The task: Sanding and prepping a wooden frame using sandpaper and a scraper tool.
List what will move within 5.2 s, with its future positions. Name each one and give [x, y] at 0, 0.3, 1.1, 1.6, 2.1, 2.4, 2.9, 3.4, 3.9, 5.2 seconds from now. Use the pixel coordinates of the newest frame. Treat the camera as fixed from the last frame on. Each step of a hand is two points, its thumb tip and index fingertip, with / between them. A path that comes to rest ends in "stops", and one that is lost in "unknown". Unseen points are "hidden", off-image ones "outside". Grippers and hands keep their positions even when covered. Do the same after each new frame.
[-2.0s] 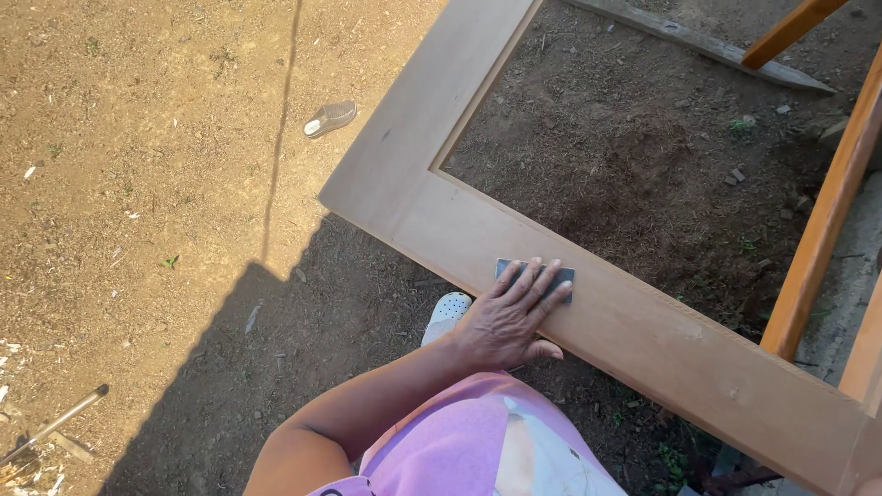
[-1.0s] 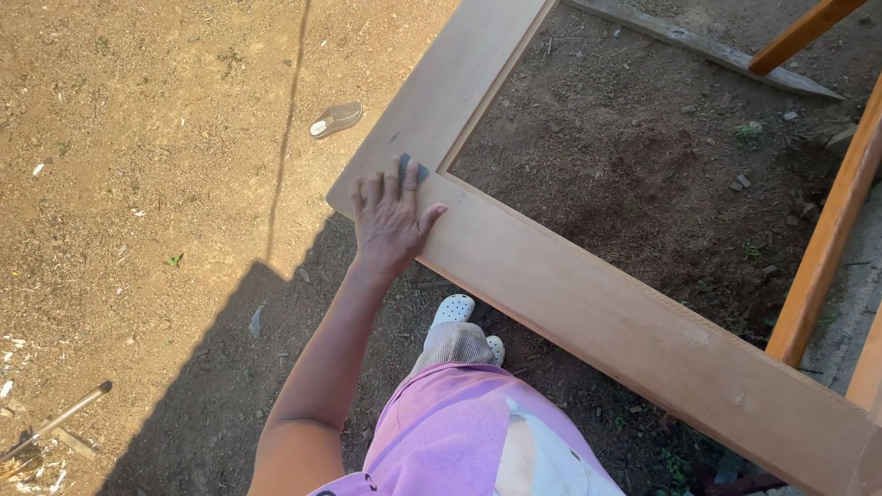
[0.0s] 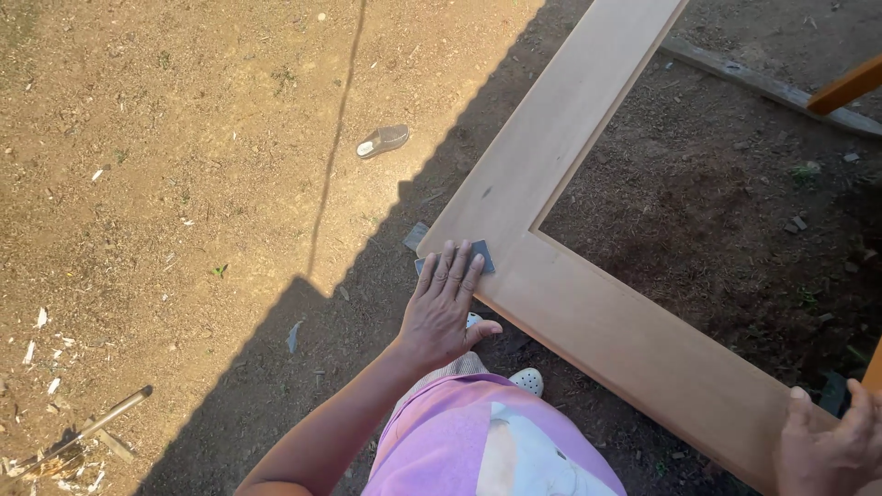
small flat gray metal scraper: [458, 262] [508, 146] [532, 160] [493, 199] [532, 90] [461, 183] [525, 110] [473, 256] [473, 269] [580, 338]
left hand: [501, 324]/[475, 250] [532, 200]/[529, 143] [522, 222]/[553, 166] [479, 267]/[515, 203] [547, 155]/[550, 94] [480, 257]/[481, 178] [548, 177]/[544, 111] [480, 337]/[496, 255] [498, 347]/[497, 265] [595, 420]/[590, 327]
right hand: [794, 404]/[842, 401] [745, 389]/[773, 389] [741, 392]/[755, 389] [745, 397]/[753, 395] [747, 399]/[755, 395] [749, 406]/[755, 400] [749, 395]/[758, 393] [745, 384]/[758, 383] [737, 375]/[754, 377] [731, 373]/[751, 373]

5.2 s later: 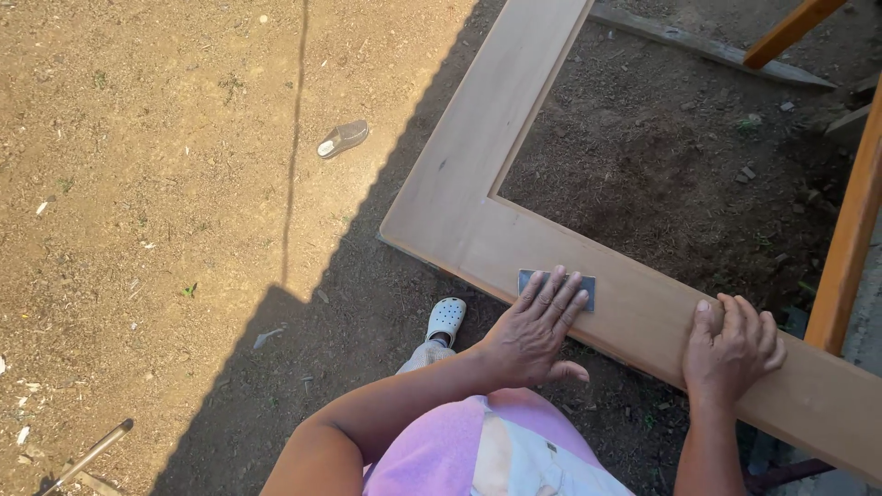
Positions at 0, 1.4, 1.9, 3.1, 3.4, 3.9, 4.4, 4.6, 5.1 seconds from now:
small flat gray metal scraper: [557, 291] [439, 108] [447, 93] [396, 183] [459, 181] [662, 294] [490, 207] [550, 246] [624, 294]
left hand: [581, 367]/[565, 279] [458, 123]/[432, 115] [465, 120]/[438, 96] [388, 201]/[390, 177] [442, 201]/[454, 173] [680, 372]/[669, 289] [547, 248]/[505, 193] [607, 288]/[557, 226] [548, 233]/[520, 183]
right hand: [702, 306]/[720, 305] [709, 307]/[721, 307] [711, 307]/[720, 306] [522, 301]/[550, 248] [821, 415]/[878, 409] outside outside outside [755, 399]/[807, 379]

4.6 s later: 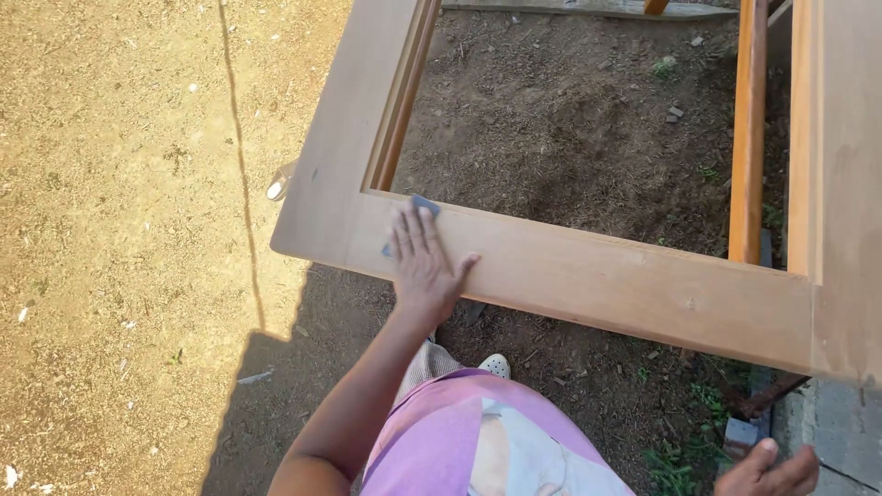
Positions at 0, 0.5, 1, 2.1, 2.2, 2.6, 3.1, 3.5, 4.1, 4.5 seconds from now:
small flat gray metal scraper: [412, 227] [485, 254] hidden hidden hidden hidden [578, 224] [571, 229] [561, 237] [555, 243]
left hand: [477, 252]/[420, 208] [397, 215]/[366, 178] [400, 210]/[372, 164] [367, 216]/[354, 174] [369, 217]/[358, 177] [369, 217]/[364, 184] [371, 224]/[368, 186] stops
right hand: [761, 445]/[796, 454] [611, 319]/[652, 288] [448, 256]/[481, 221] [620, 276]/[671, 259] [538, 271]/[589, 241] [554, 275]/[601, 241] [519, 261]/[579, 226] [524, 247]/[583, 218] [634, 263]/[698, 248] [520, 282]/[572, 240]

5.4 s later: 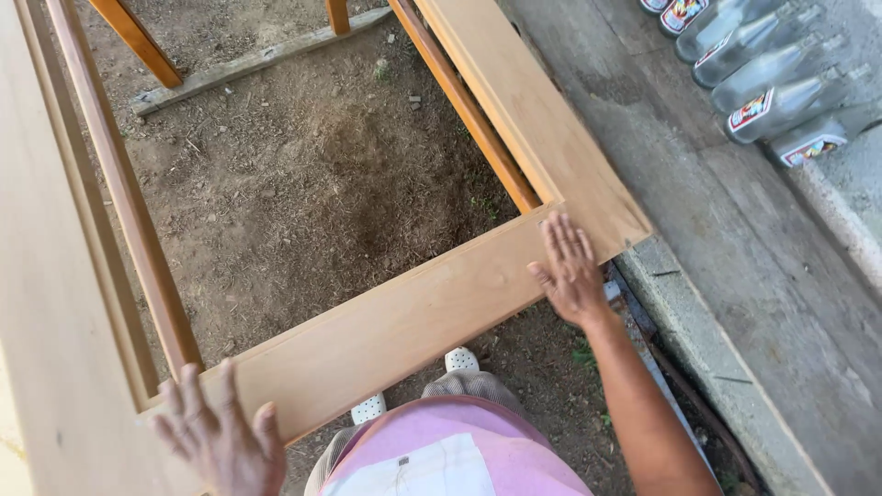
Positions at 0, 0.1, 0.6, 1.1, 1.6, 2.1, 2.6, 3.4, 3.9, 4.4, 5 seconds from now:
left hand: [263, 401]/[220, 363] [318, 378]/[279, 339] [380, 326]/[333, 306] [370, 326]/[327, 312] [375, 330]/[335, 310] [418, 306]/[377, 286] [508, 241]/[465, 236] [505, 243]/[472, 240] stops
right hand: [538, 266]/[553, 218] [562, 243]/[579, 200] [558, 235]/[562, 187] [516, 133]/[524, 94] [599, 258]/[598, 210] [582, 240]/[590, 190] [538, 118]/[515, 82] [536, 123]/[504, 99] [613, 190]/[578, 157] [504, 72]/[496, 37] [586, 174]/[556, 142]

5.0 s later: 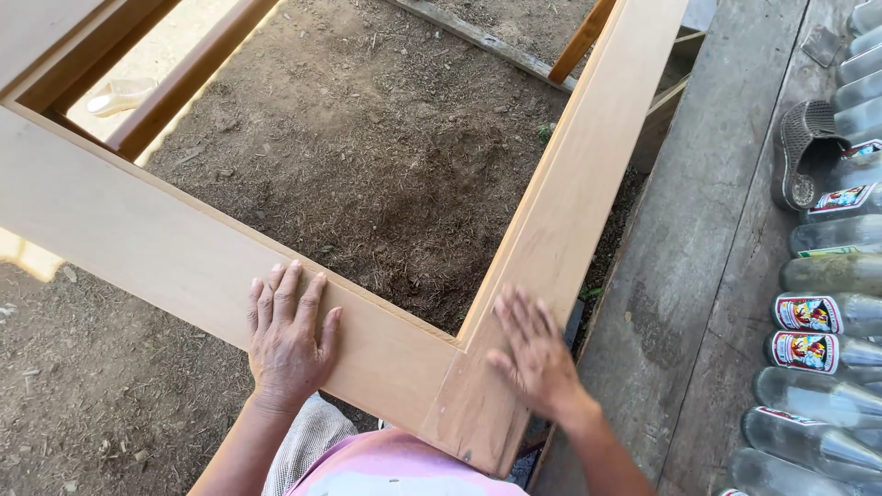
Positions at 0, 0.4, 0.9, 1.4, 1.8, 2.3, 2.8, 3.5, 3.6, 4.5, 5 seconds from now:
small flat gray metal scraper: hidden hidden [515, 355] [536, 255] [611, 210] [595, 259] [593, 277] [538, 404] [530, 424] [581, 300] [571, 327]
left hand: [336, 310]/[318, 274] [329, 309]/[312, 275] [335, 315]/[320, 280] [332, 309]/[317, 275] [331, 306]/[318, 271] [335, 305]/[323, 269] [342, 313]/[333, 278] [347, 325]/[343, 293] stops
right hand: [491, 350]/[504, 295] [516, 204]/[537, 164] [489, 399]/[514, 343] [510, 294]/[528, 250] [587, 223]/[610, 207] [585, 267]/[581, 259] [582, 287]/[568, 274] [542, 419]/[524, 398] [539, 447]/[522, 424] [583, 314]/[560, 298] [569, 347]/[560, 333]

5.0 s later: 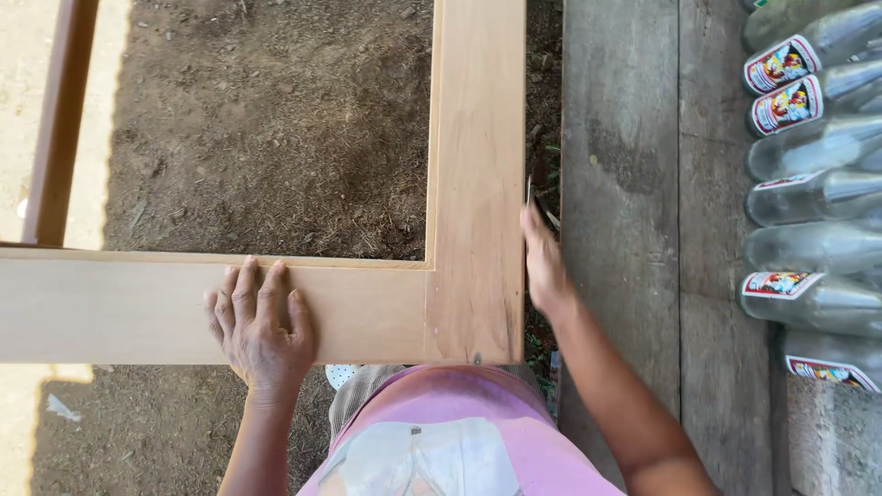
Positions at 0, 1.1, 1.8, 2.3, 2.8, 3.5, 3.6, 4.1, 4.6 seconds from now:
small flat gray metal scraper: [529, 193] [528, 136] [529, 102] [532, 30] [533, 234] [408, 378] [315, 364] [224, 382] outside
left hand: [295, 293]/[279, 264] [288, 291]/[273, 263] [284, 287]/[265, 258] [277, 298]/[260, 270] [283, 301]/[254, 268] [241, 433]/[212, 387] [225, 446]/[198, 399] [216, 430]/[187, 344] [27, 359]/outside
right hand: [530, 212]/[526, 203] [517, 153]/[511, 141] [520, 110]/[507, 110] [521, 37]/[507, 38] [520, 249]/[521, 232] [403, 400]/[413, 365] [324, 386]/[322, 349] [235, 370]/[208, 338] [317, 337]/[325, 292]

